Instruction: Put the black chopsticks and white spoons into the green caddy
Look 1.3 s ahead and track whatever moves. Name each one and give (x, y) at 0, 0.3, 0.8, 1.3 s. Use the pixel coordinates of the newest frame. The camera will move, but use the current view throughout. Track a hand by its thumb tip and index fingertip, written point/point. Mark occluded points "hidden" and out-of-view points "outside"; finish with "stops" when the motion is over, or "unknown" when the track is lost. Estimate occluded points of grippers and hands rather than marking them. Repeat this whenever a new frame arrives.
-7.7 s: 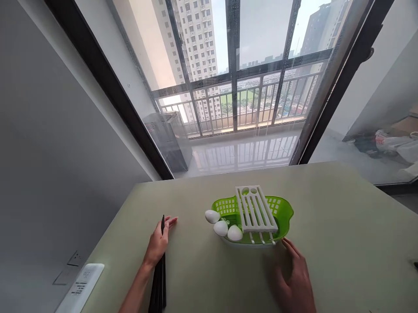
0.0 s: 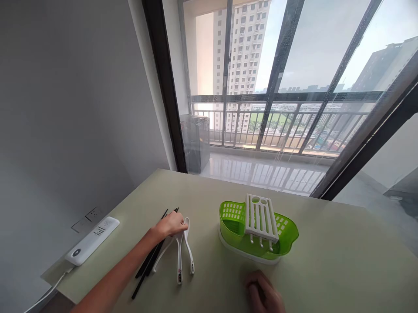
bunch of white spoons: (179, 250) (179, 250) (181, 251) (177, 263)
left hand: (187, 227)/(180, 231) (188, 229)/(185, 223) (189, 225)/(184, 220) (243, 214)/(236, 196)

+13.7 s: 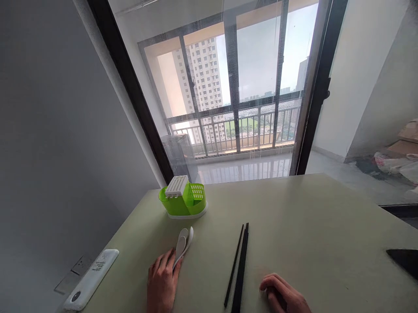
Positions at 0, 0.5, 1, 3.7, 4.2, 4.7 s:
bunch of white spoons: (183, 245) (186, 242) (248, 240) (266, 256) stops
green utensil caddy: (183, 199) (183, 199) (183, 199) (252, 196) stops
left hand: (178, 260)/(179, 251) (177, 255)/(181, 249) (243, 252)/(248, 252) (265, 199)/(260, 184) (222, 215)/(223, 210) (222, 220)/(225, 226)

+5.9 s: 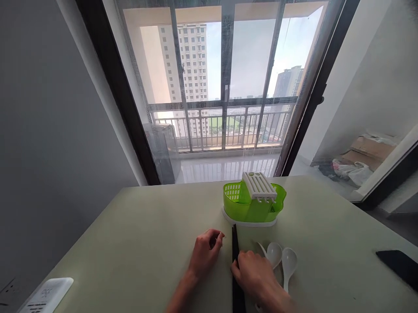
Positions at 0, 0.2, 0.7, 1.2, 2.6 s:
bunch of black chopsticks: (236, 270) (236, 269) (236, 268) (236, 281) (236, 281)
single black chopstick: hidden hidden (239, 258) (233, 228) (238, 223)
left hand: (223, 234)/(225, 241) (224, 234)/(226, 241) (224, 233)/(226, 241) (226, 232)/(231, 243) (234, 243)/(235, 238)
right hand: (239, 260)/(240, 266) (238, 260)/(240, 266) (241, 259)/(240, 266) (232, 230)/(237, 244) (243, 204)/(248, 216)

